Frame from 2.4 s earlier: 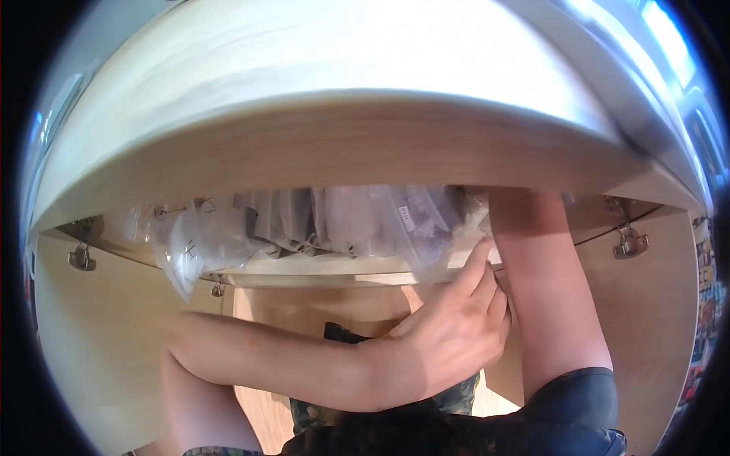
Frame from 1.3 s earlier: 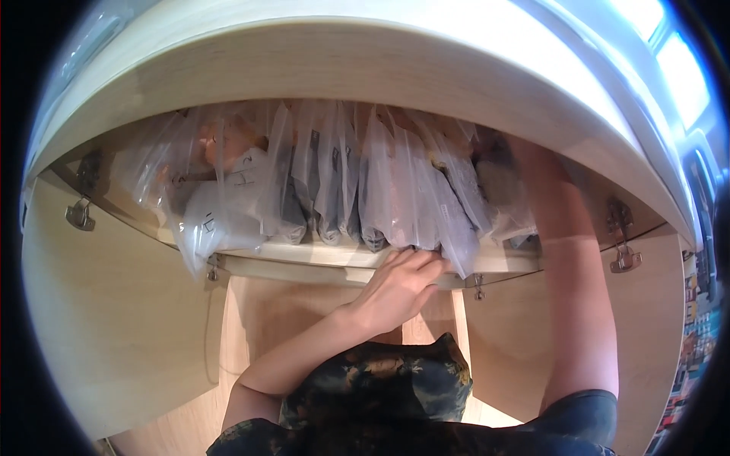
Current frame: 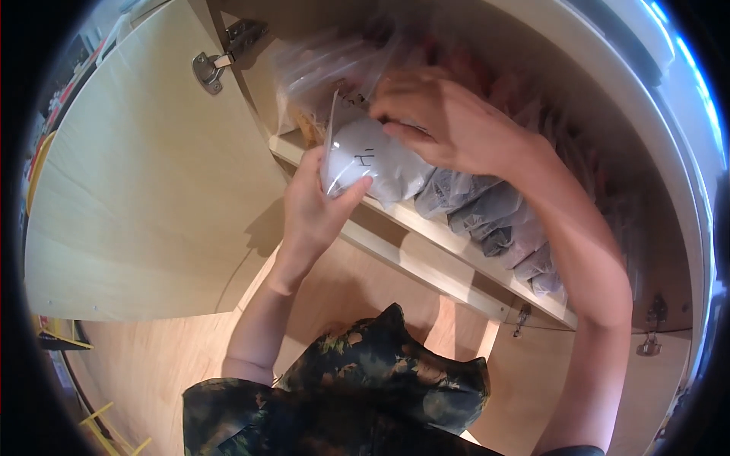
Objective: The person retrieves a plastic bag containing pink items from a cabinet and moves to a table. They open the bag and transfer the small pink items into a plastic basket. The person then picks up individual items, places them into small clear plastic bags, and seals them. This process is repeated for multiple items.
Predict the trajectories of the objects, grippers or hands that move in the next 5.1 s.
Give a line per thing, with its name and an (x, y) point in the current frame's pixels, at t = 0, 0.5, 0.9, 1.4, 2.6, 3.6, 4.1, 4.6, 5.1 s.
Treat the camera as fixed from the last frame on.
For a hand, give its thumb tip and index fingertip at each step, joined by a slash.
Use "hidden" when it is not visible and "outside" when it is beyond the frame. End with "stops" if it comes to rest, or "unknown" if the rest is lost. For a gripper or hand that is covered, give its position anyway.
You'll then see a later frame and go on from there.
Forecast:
clear bag of white beads: (363, 162) (359, 156) (380, 141) (421, 154) (403, 152) stops
clear bag of tan beads: (348, 103) (348, 103) (348, 103) (348, 103) (354, 119) (353, 141) (353, 143) (350, 139) (358, 140)
left hand: (369, 182)/(342, 158) (371, 184)/(354, 167) (376, 169)/(375, 152) (406, 175)/(411, 123) (329, 95)/(334, 71) (374, 37)/(368, 22) (347, 16)/(344, 2) (370, 30)/(374, 14) (361, 45)/(360, 40)
right hand: (396, 114)/(394, 111) (454, 144)/(440, 117) (470, 118)/(463, 119) (427, 102)/(410, 96) (418, 99)/(426, 96) (363, 119)/(364, 116) (362, 119)/(370, 123) (362, 117)/(365, 119) (377, 110)/(369, 101)

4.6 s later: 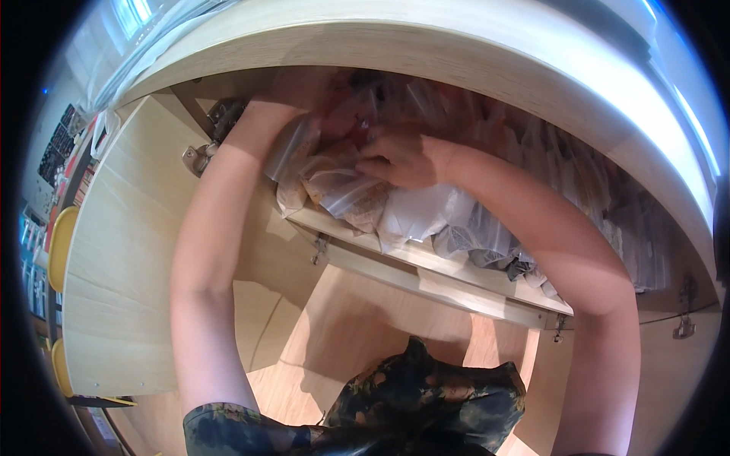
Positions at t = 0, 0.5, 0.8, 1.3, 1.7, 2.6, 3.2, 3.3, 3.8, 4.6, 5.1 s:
clear bag of red beads: hidden hidden hidden hidden (366, 111) (357, 106) (360, 104) (349, 110) (370, 84) (422, 128) (398, 306)
left hand: (347, 74)/(347, 55) (342, 93)/(341, 85) (312, 117)/(310, 118) (339, 82)/(335, 73) (341, 80)/(338, 69) (342, 78)/(339, 71) (346, 87)/(341, 82) (340, 83)/(338, 75) (334, 39)/(335, 38) (350, 149)/(381, 133) (282, 366)/(268, 347)
right hand: (361, 169)/(366, 168) (375, 158)/(366, 148) (384, 104)/(390, 103) (349, 85)/(360, 67) (356, 98)/(363, 79) (361, 86)/(371, 67) (374, 110)/(378, 87) (369, 137)/(370, 110) (310, 158)/(306, 117) (359, 141)/(357, 109) (330, 288)/(315, 230)

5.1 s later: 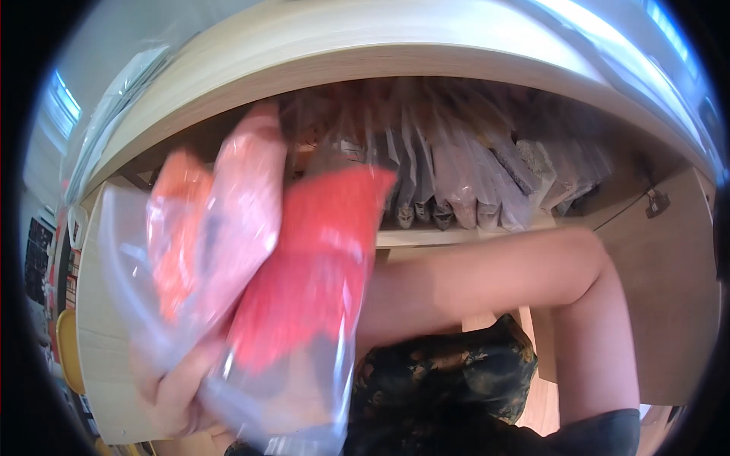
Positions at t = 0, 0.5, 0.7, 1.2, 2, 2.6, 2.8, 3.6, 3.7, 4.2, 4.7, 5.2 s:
clear bag of red beads: (308, 279) (384, 348) (472, 334) (547, 350) (637, 401) hidden hidden hidden hidden hidden hidden hidden
clear bag of light pink beads: (242, 211) (416, 279) (471, 297) (565, 317) hidden hidden hidden hidden hidden hidden hidden hidden
clear bag of coral-orange beads: (177, 234) (382, 284) (457, 294) (557, 301) hidden hidden hidden hidden hidden hidden hidden hidden
left hand: (222, 353)/(210, 340) (346, 373)/(341, 363) (457, 350)/(460, 335) (575, 312)/(577, 307) unknown
right hand: (267, 288)/(242, 243) (384, 361)/(363, 337) (394, 331)/(383, 305) (439, 332)/(444, 321) (490, 418)/(490, 411) outside outside unknown

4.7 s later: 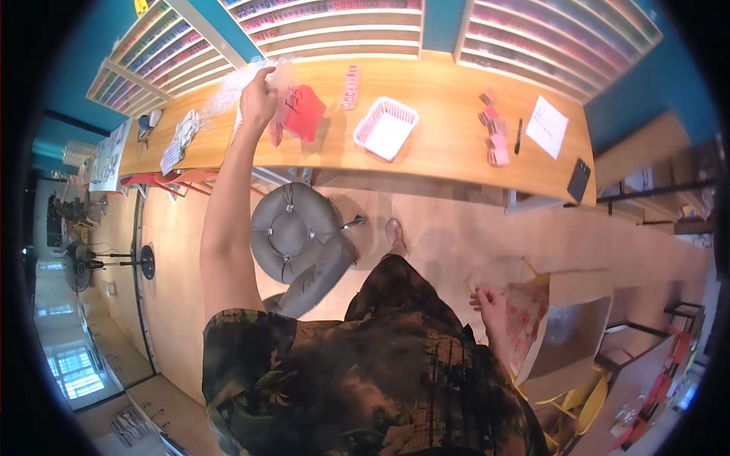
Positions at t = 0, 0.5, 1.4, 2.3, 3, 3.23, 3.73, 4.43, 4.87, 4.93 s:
clear bag of red beads: (300, 111) (308, 79) (307, 79) (307, 79) (307, 79) (307, 79) (307, 79) (310, 79) (310, 82) (310, 85)
clear bag of light pink beads: (277, 120) (291, 81) (287, 79) (287, 79) (287, 79) (287, 79) (287, 79) (295, 77) (300, 75) (294, 68)
gray swivel chair: (299, 242) (299, 242) (314, 258) (312, 260) hidden hidden hidden hidden hidden hidden
pink plastic basket with blue rim: (386, 128) (386, 128) (388, 133) (399, 147) (406, 142) (401, 131) (405, 98) (395, 77) stops
left hand: (272, 90)/(274, 70) (285, 78)/(278, 64) (361, 297)/(344, 302) (321, 264)/(312, 256) (309, 272)/(311, 264) (297, 234)/(301, 226) (326, 147)/(329, 142) (295, 67)/(288, 67) (296, 68)/(298, 70) (297, 73)/(299, 74)
right hand: (479, 291)/(475, 290) (471, 223)/(468, 226) (404, 135)/(416, 130) (438, 157)/(441, 145) (439, 153)/(442, 146) (447, 138)/(449, 135) (424, 108)/(438, 98) (352, 125)/(351, 118) stops

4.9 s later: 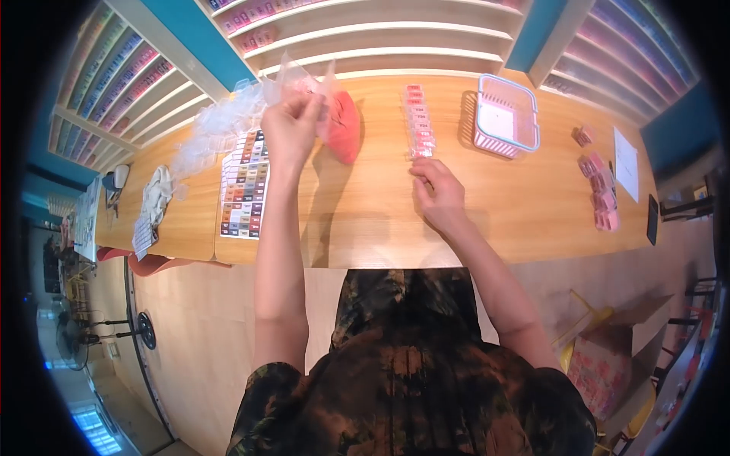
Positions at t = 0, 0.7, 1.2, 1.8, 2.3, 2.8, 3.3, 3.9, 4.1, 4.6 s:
clear bag of red beads: (341, 123) (333, 110) (337, 109) (359, 92) (361, 97) (365, 86) (350, 96) stops
clear bag of light pink beads: (310, 93) (302, 102) (302, 103) (330, 94) (332, 100) (335, 78) (322, 92) stops
clear bag of coral-orange beads: hidden (288, 129) (279, 126) (298, 102) (303, 111) (293, 119) (290, 158) (344, 217) (353, 219) (383, 216)
left hand: (318, 101)/(320, 104) (260, 72)/(250, 80) (252, 90)/(257, 90) (275, 68)/(282, 70) (291, 70)/(291, 75) (265, 81)/(265, 88) (272, 126)/(276, 130) (363, 178)/(357, 183) (371, 183)/(366, 190) (393, 188)/(390, 196)
right hand: (418, 181)/(415, 170) (340, 130)/(350, 92) (333, 132)/(354, 93) (362, 54)/(351, 68) (313, 70)/(338, 71) (341, 41)/(347, 43) (345, 134)/(340, 136) (352, 200)/(363, 188) (372, 198)/(371, 199) (405, 195)/(402, 204)

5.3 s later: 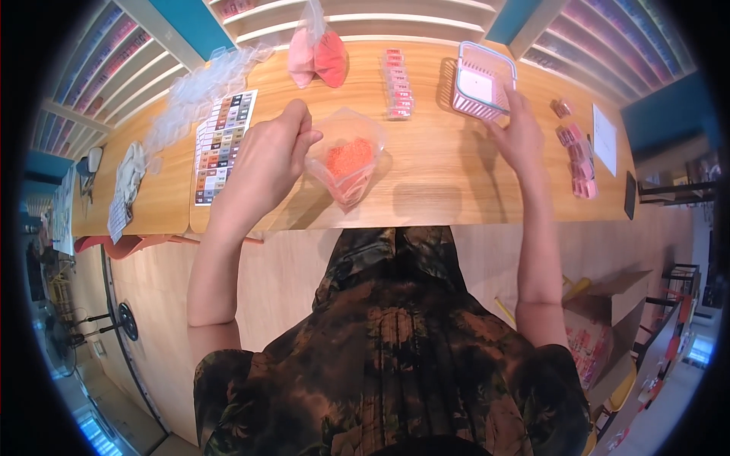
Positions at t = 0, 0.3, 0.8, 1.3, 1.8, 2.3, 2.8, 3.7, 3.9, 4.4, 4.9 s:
clear bag of coral-orange beads: (348, 160) (325, 172) (269, 148) (329, 146) (324, 154) (327, 157) (310, 163) (291, 171) (288, 172) (290, 169) (322, 155)
pink plastic basket with blue rim: (484, 82) (503, 120) (340, 167) (329, 165) stops
small clear box labeled F23: (394, 55) (394, 55) (394, 55) (394, 55) (394, 55) (391, 60) (373, 43) (376, 124) (374, 127) (367, 143) (384, 179)
left hand: (316, 135)/(297, 138) (293, 134)/(275, 141) (230, 57)/(223, 72) (305, 100)/(295, 111) (296, 110)/(290, 124) (301, 123)/(295, 127) (258, 125)/(252, 127) (226, 145)/(227, 144) (222, 149)/(223, 146) (210, 147)/(208, 144) (370, 195)/(370, 149)
right hand: (491, 112)/(499, 104) (521, 162)/(522, 158) (396, 216)/(383, 207) (379, 210)/(366, 196) (422, 96)/(425, 93) (387, 54)/(404, 53) (372, 45)/(377, 31) (377, 140)/(374, 107) (376, 142)/(374, 108) (372, 157)/(373, 125) (376, 187)/(393, 170)

